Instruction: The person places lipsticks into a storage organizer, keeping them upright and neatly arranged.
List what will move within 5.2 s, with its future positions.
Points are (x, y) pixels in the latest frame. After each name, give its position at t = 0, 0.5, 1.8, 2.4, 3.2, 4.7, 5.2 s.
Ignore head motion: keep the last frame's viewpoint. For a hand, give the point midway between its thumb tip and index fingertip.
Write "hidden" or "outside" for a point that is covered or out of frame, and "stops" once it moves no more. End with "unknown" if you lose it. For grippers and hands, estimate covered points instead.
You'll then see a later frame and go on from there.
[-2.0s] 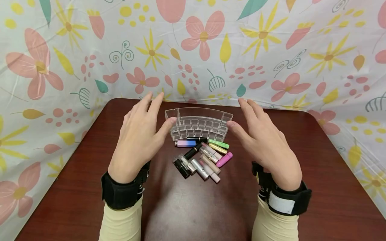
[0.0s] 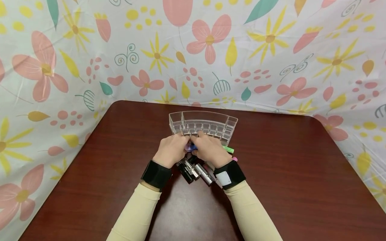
pink and blue gradient lipstick: (191, 147) (190, 148) (212, 139) (215, 136) (217, 136) (200, 128) (196, 126)
left hand: (192, 147) (189, 147) (205, 137) (205, 136) (204, 133) (210, 123) (202, 117)
right hand: (198, 149) (199, 150) (228, 141) (235, 137) (227, 134) (205, 117) (203, 119)

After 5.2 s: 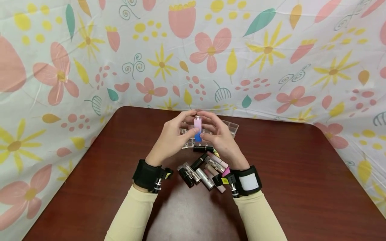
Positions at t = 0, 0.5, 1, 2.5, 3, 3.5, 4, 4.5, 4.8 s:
pink and blue gradient lipstick: (198, 129) (190, 130) (185, 128) (180, 131) stops
left hand: (204, 121) (195, 123) (190, 123) (184, 127) (182, 125) (188, 108) (200, 129) (206, 133) (215, 138)
right hand: (204, 124) (200, 124) (195, 128) (199, 133) (199, 135) (232, 117) (248, 136) (247, 136) (243, 135)

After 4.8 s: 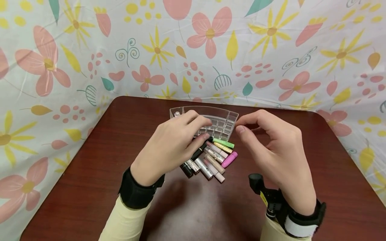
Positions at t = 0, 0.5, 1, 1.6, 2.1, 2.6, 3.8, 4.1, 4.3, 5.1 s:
silver lipstick with clear cap: (214, 155) (214, 155) (214, 155) (214, 155) (216, 154) (216, 153) (197, 128) (199, 122) (204, 122) (206, 128)
left hand: (214, 130) (213, 142) (213, 149) (216, 148) (214, 148) (215, 146) (198, 123) (212, 129) (215, 127) (211, 127)
right hand: (243, 127) (229, 138) (222, 150) (229, 158) (229, 160) (227, 157) (234, 128) (239, 129) (240, 127) (226, 129)

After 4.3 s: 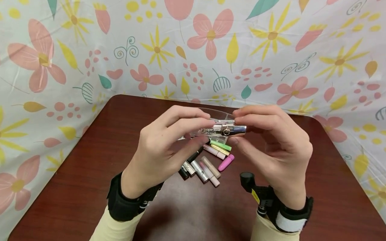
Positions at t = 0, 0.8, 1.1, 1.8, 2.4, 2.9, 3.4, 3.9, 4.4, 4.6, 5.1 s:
silver lipstick with clear cap: (220, 129) (214, 131) (215, 133) (215, 131) (212, 130) (206, 115) (205, 115) (199, 119) (197, 121) (197, 121) (193, 123)
left hand: (216, 130) (212, 129) (214, 132) (214, 130) (213, 129) (207, 111) (210, 111) (205, 117) stops
right hand: (241, 131) (227, 132) (229, 135) (227, 132) (224, 129) (215, 122) (212, 113) (205, 111) (203, 113) stops

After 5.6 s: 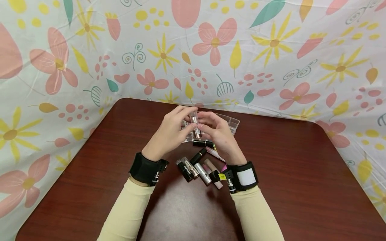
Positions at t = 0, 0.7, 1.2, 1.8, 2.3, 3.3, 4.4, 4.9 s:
silver lipstick with clear cap: (195, 125) (192, 123) (190, 120) (189, 121) (188, 123) stops
left hand: (203, 117) (195, 114) (192, 112) (190, 113) (190, 118) (192, 121) stops
right hand: (203, 120) (199, 119) (198, 117) (199, 121) (198, 124) (197, 125) (208, 136) (210, 142)

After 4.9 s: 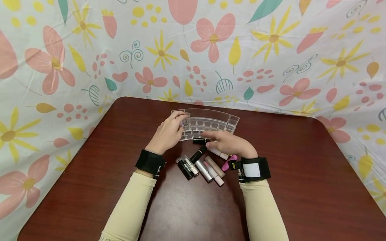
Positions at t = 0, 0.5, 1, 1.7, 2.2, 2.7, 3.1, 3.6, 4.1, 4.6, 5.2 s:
slim pale pink lipstick: (218, 153) (218, 153) (218, 153) (218, 153) (218, 153) (218, 153) (218, 153) (216, 153) (213, 149) (216, 128) (230, 139)
left hand: (191, 120) (204, 124) (207, 129) (216, 143) (222, 147) (220, 151) (218, 150) (216, 150) (215, 146) (213, 128) (219, 140)
right hand: (210, 139) (217, 134) (222, 132) (228, 146) (231, 150) (228, 156) (228, 156) (226, 155) (227, 151) (225, 130) (247, 141)

